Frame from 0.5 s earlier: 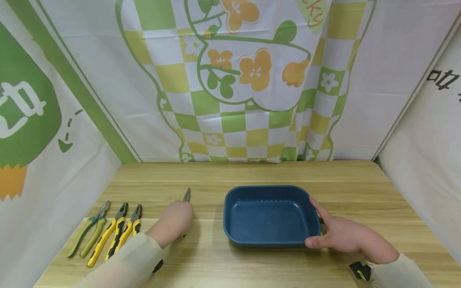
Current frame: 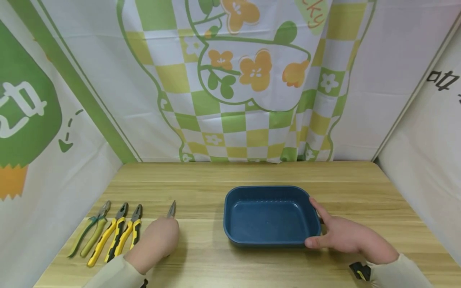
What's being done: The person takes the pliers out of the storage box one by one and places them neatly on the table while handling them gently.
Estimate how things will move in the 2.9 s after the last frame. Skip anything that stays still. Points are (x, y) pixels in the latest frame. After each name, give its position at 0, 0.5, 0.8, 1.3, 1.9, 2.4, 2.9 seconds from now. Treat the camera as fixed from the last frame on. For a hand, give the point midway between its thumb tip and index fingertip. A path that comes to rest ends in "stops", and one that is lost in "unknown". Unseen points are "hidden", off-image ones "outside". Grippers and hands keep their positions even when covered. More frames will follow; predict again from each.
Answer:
needle-nose pliers: (171, 215) (158, 223) (156, 223) (155, 223) (155, 223) (156, 223) hidden
dark blue plastic storage box: (272, 216) (271, 217) (271, 216) (271, 216) (268, 219) (261, 229) hidden
left hand: (167, 230) (156, 240) stops
right hand: (301, 216) (301, 216) (301, 216) (301, 216) (299, 220) (294, 230) unknown

